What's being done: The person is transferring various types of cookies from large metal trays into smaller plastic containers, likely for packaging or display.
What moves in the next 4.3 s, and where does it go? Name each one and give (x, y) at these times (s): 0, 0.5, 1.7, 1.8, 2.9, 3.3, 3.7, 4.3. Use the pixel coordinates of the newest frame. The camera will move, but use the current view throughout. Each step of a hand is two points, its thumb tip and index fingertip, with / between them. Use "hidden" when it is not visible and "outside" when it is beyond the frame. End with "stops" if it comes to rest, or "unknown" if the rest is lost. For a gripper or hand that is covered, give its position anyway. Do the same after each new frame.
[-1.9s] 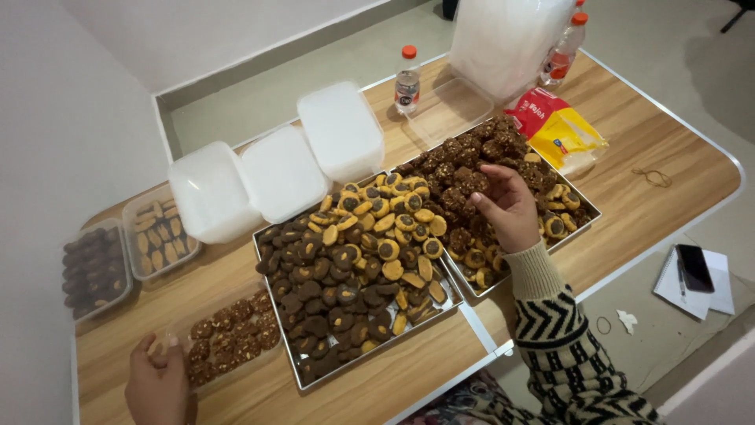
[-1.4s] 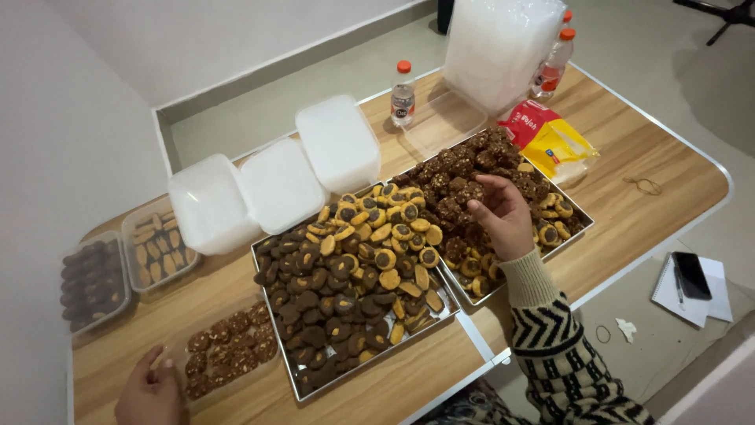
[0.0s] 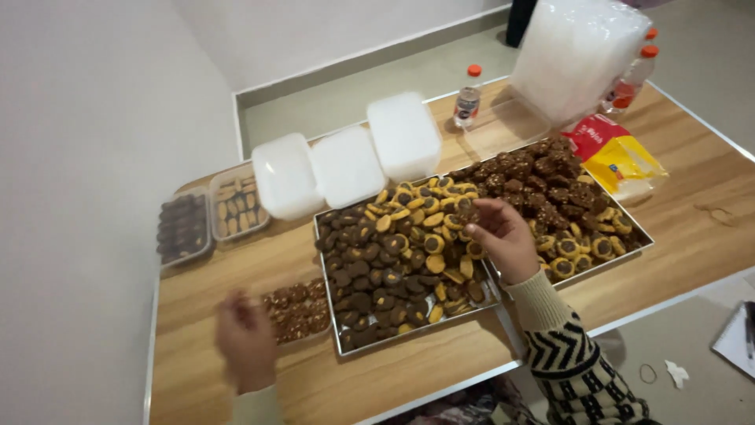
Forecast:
nut-topped chocolate cookie: (468, 213) (407, 280) (270, 313) (283, 304) hidden hidden hidden hidden
left hand: (251, 303)/(244, 293) (386, 304)/(377, 279) (280, 309)/(280, 302) (293, 306)/(294, 294) (316, 291)/(315, 287) (294, 287)/(291, 286) (283, 289)/(284, 286) (278, 289)/(280, 287)
right hand: (466, 228)/(473, 206) (410, 298)/(405, 266) (468, 231)/(468, 221) (468, 230)/(466, 220) (526, 205)/(529, 188) (507, 217)/(502, 197) (506, 225)/(500, 199) (493, 232)/(499, 219)

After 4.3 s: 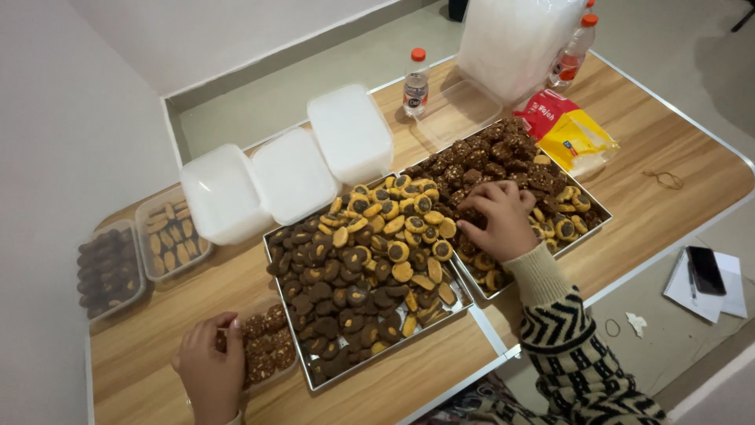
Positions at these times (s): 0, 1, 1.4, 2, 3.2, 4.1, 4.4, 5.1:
left hand: (232, 324)/(236, 320) (230, 323)/(231, 326) (230, 321)/(230, 333) (229, 323)/(227, 328) stops
right hand: (457, 225)/(461, 211) (494, 184)/(499, 182) (503, 181)/(507, 177) (494, 182)/(498, 183) (483, 189)/(492, 176) (476, 211)/(487, 172) (481, 210)/(499, 170) (500, 194)/(508, 165)

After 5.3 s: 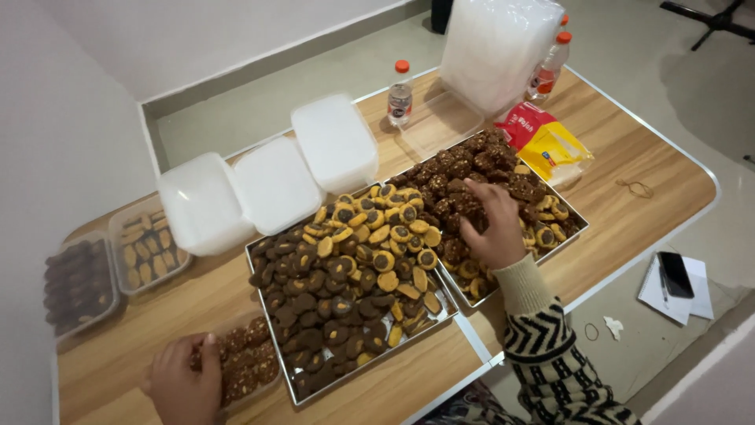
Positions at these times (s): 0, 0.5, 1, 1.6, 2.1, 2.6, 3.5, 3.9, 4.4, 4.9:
nut-topped chocolate cookie: (468, 205) (402, 259) (351, 323) (312, 331) (240, 351) (248, 349) (252, 346) (251, 348) (255, 350) (258, 349)
left hand: (208, 340)/(206, 344) (267, 328)/(266, 323) (336, 332)/(338, 317) (310, 340)/(305, 323) (259, 354)/(258, 336) (263, 349)/(262, 344) (264, 350)/(270, 335) (264, 351)/(265, 337) (273, 357)/(270, 339) (274, 357)/(269, 339)
right hand: (463, 219)/(466, 182) (400, 274)/(421, 223) (355, 339)/(355, 300) (361, 333)/(357, 295) (379, 294)/(380, 264) (379, 295)/(377, 268) (377, 299)/(371, 289) stops

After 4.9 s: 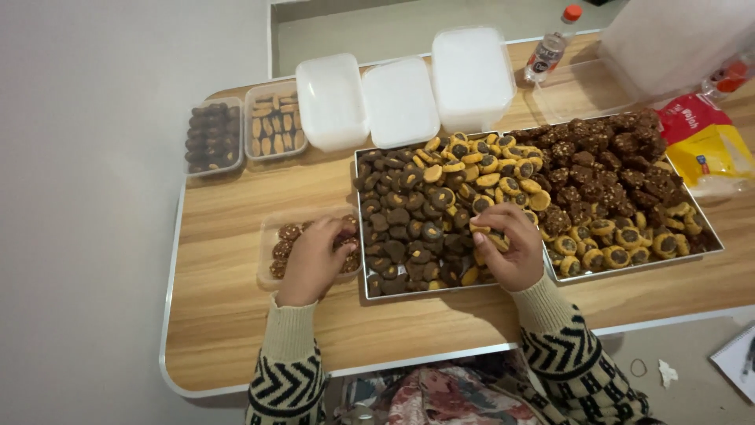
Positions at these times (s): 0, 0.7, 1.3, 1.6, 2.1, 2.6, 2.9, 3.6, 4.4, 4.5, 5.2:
left hand: (355, 250)/(355, 234) (364, 240)/(364, 232) (370, 240)/(369, 225) stops
right hand: (476, 231)/(472, 223) (575, 171)/(572, 164) (579, 185)/(578, 172) (568, 187)/(565, 175) (544, 192)/(551, 188) (542, 193)/(550, 188) (541, 195)/(550, 192) (557, 187)/(567, 197) (553, 191)/(563, 188) (571, 184)/(579, 179) (534, 211)/(543, 186)

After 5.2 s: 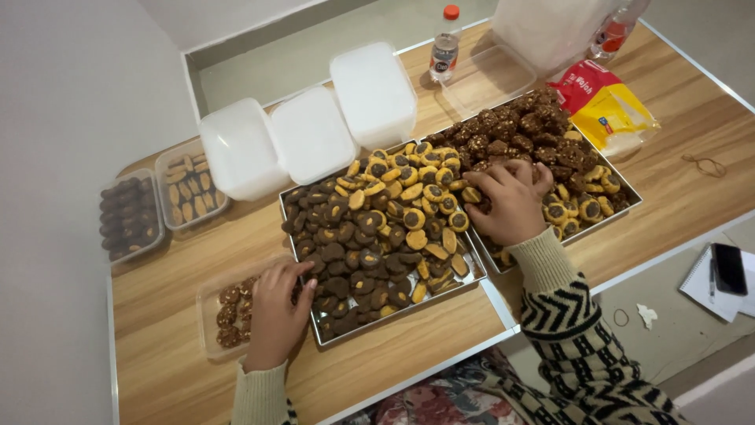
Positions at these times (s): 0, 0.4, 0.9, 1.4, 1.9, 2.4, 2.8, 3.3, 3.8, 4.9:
yellow cookie with chocolate center: (471, 195) (476, 189) (443, 220) (443, 216) (443, 216) hidden hidden hidden hidden hidden
right hand: (467, 206)/(468, 180) (472, 193)/(471, 172) (441, 228)/(435, 208) (470, 196)/(460, 163) (464, 190)/(462, 168) (436, 219)/(434, 211) (437, 211)/(436, 202) (432, 228)/(433, 201) (436, 223)/(438, 199) (478, 193)/(485, 178)

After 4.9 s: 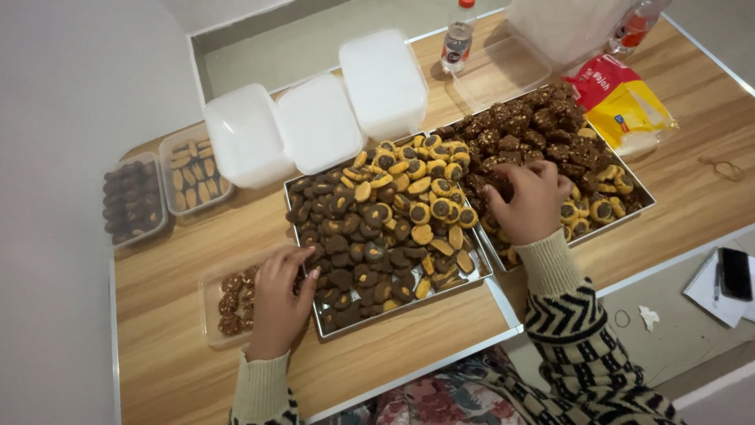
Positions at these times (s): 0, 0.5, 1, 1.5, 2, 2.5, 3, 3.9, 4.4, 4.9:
nut-topped chocolate cookie: (500, 187) (488, 184) (509, 167) (508, 168) (506, 168) (501, 169) (504, 168) (505, 171) stops
right hand: (486, 188)/(494, 172) (479, 194)/(479, 169) (510, 170)/(515, 150) (505, 172)/(512, 153) (505, 171)/(509, 155) (508, 168)/(508, 156) (505, 171)/(508, 155) (504, 175)/(507, 159) stops

